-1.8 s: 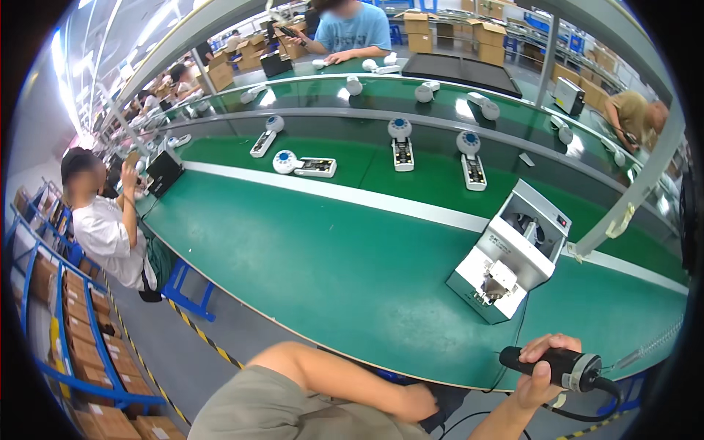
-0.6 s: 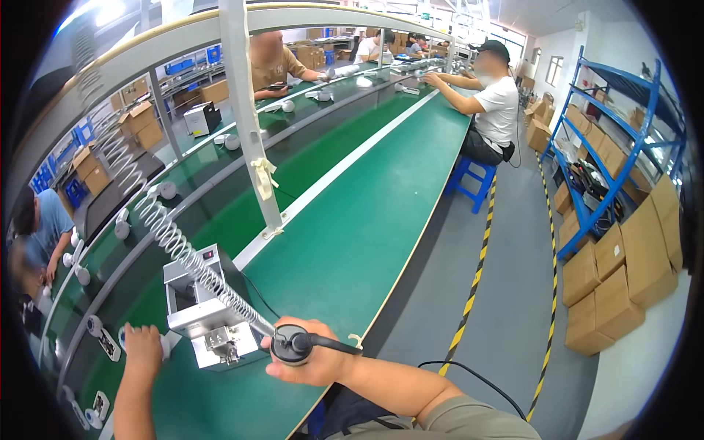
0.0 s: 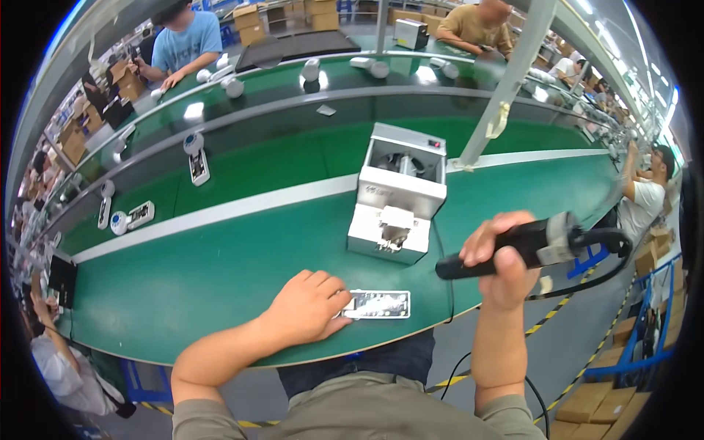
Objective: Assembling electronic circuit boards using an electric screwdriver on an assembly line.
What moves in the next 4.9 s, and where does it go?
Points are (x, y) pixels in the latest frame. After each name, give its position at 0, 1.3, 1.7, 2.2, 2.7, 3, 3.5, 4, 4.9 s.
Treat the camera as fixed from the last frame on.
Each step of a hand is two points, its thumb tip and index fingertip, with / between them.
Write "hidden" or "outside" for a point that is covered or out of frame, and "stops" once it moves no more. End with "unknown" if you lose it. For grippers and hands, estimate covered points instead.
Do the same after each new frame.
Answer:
black electric screwdriver: (515, 246) (412, 238) (406, 231) (470, 203) (441, 208) (447, 225) (438, 221) (454, 211) (401, 235)
white handheld fan with exposed circuit board: (357, 304) (333, 279) (340, 274) (343, 260) (337, 261) (333, 262) stops
left hand: (343, 318)/(345, 297) (353, 304)/(350, 284) (357, 299)/(354, 280) (355, 280)/(352, 261) unknown
right hand: (501, 253)/(501, 227) (385, 260)/(388, 226) (385, 250)/(383, 222) (484, 193)/(477, 161) (446, 207)/(431, 183) (448, 223)/(437, 203) (435, 224)/(427, 206) (474, 205)/(465, 180) (409, 244)/(397, 214)

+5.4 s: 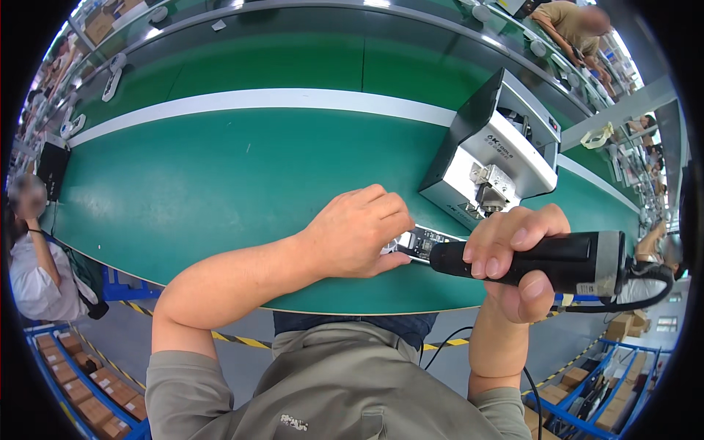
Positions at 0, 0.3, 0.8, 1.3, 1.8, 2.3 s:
black electric screwdriver: (531, 260) (525, 247) (597, 244) (580, 215) (566, 267) (561, 265)
right hand: (532, 280)/(523, 232) (513, 272)/(510, 223) (634, 260)/(633, 215) (589, 219)/(587, 178) (571, 278)/(570, 235) (555, 281)/(554, 243)

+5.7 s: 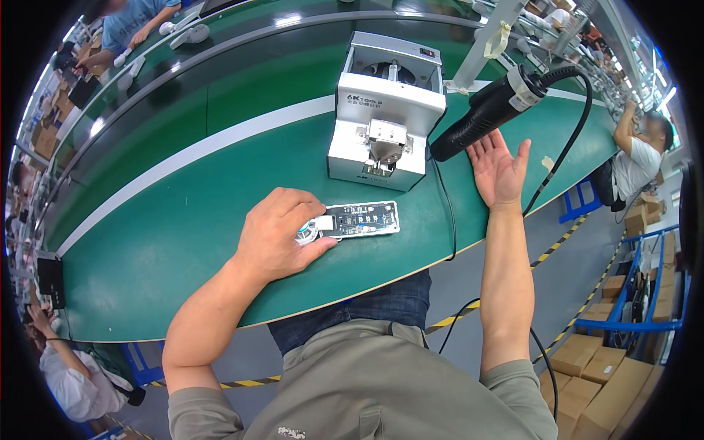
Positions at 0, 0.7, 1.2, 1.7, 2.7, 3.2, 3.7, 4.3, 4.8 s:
white handheld fan with exposed circuit board: (340, 222) hidden hidden hidden (331, 215) hidden hidden (325, 230) (327, 228)

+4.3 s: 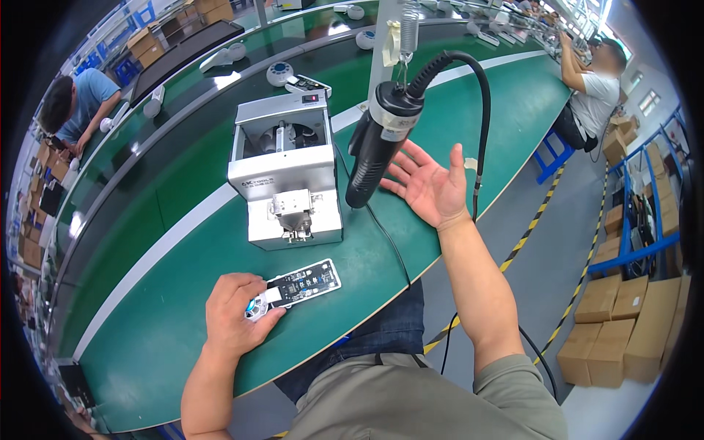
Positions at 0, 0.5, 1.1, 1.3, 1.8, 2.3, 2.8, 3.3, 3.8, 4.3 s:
black electric screwdriver: (382, 141) (382, 141) (377, 174) (377, 193) (385, 203) (387, 181) (388, 172) (394, 169) (395, 172) (395, 183)
white handheld fan with exposed circuit board: (287, 290) (288, 289) (301, 282) (305, 280) (307, 277) (309, 277) (291, 283) (155, 227) (139, 235) (139, 235)
white handheld fan with exposed circuit board: (297, 81) (297, 81) (297, 81) (297, 81) (297, 81) (297, 81) (297, 81) (297, 81) (145, 175) (208, 255)
left hand: (278, 309)/(264, 288) (278, 307)/(265, 286) (283, 300)/(270, 283) (284, 297)/(271, 280) (287, 296)/(275, 280) (287, 298)/(274, 281) (260, 309)/(251, 290) (148, 242)/(141, 222) (186, 174)/(186, 162) (241, 231)/(237, 225)
right hand: (458, 144)/(398, 138) (454, 144)/(398, 138) (415, 161)/(371, 134) (407, 197)/(377, 151) (401, 207)/(373, 175) (406, 180)/(377, 151) (398, 175)/(378, 151) (409, 186)/(384, 156) (414, 185)/(386, 156) (417, 185)/(379, 160)

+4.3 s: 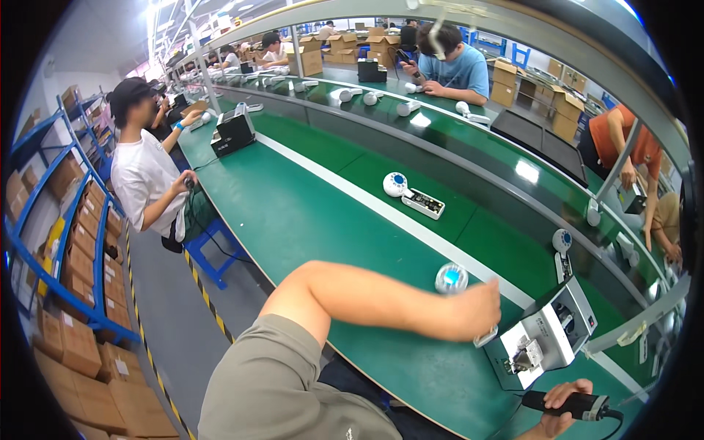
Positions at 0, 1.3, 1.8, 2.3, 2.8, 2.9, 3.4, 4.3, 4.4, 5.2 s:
black electric screwdriver: (565, 405) (569, 374) (536, 366) (527, 364) (571, 387) (569, 386) (568, 382) outside outside (546, 418)
white handheld fan with exposed circuit board: (464, 299) (452, 379) (452, 381) (453, 379) (455, 377) (455, 376) (454, 374) (461, 370) stops
left hand: (482, 313)/(483, 307) (438, 375)/(454, 364) (437, 374)/(455, 365) unknown
right hand: (566, 416)/(575, 388) (571, 381)/(583, 354) (534, 380)/(541, 348) (511, 372)/(520, 350) (590, 405)/(600, 375) (582, 401)/(592, 373) (577, 389)/(584, 360) outside/(560, 416) outside/(572, 422) (541, 423)/(559, 395)

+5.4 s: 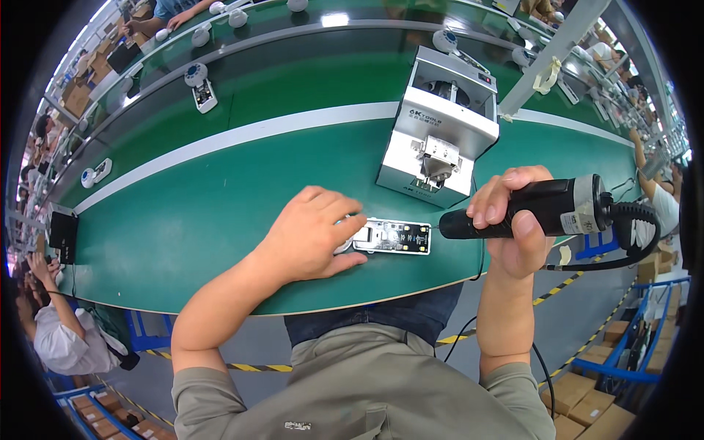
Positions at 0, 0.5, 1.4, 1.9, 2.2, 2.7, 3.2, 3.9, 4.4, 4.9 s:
black electric screwdriver: (526, 211) (509, 191) (519, 171) (460, 211) (446, 212) (552, 185) (516, 152) (522, 207) (515, 205) (513, 207)
right hand: (523, 220)/(512, 174) (515, 199)/(498, 168) (531, 191)/(513, 132) (479, 236)/(449, 183) (451, 246)/(428, 190) (603, 195)/(578, 136) (537, 164)/(514, 116) (549, 219)/(526, 170) (541, 222)/(520, 172) (536, 226)/(518, 178)

